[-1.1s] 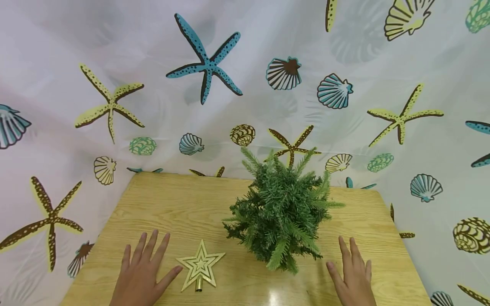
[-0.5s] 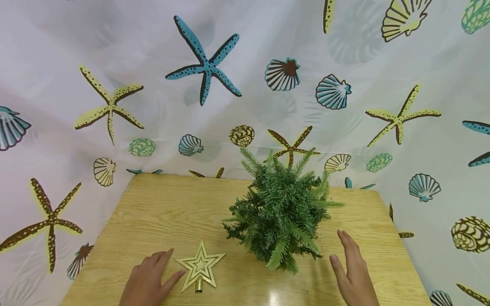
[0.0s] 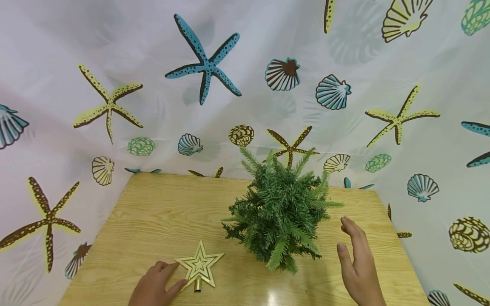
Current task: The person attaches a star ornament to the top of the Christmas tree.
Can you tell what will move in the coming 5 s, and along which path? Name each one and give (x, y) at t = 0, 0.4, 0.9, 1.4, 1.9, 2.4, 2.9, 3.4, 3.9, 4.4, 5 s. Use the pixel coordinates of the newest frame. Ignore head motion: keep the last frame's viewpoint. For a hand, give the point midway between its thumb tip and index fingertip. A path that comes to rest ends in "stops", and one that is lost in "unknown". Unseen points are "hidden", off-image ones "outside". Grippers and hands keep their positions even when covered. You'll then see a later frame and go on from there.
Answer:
gold star tree topper: (200, 264) (200, 264) (200, 263) (199, 265) (198, 265) (198, 265) (195, 255) (191, 234) (191, 205) (206, 190) (214, 177)
left hand: (178, 262) (181, 267) (185, 263) (189, 268) (185, 269) (188, 265) (185, 258) (182, 241) (185, 218) (198, 207) (203, 194)
right hand: (317, 220) (313, 212) (318, 209) (314, 199) (305, 183) (279, 169) (271, 177) (272, 180) stops

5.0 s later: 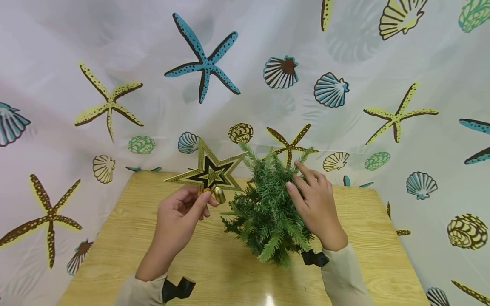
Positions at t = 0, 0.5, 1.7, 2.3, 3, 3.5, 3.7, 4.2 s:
gold star tree topper: (212, 174) (232, 158) (295, 141) (293, 145) (295, 153) stops
left hand: (202, 191) (221, 175) (270, 158) (270, 162) (269, 167) (268, 169) (268, 167) (255, 150)

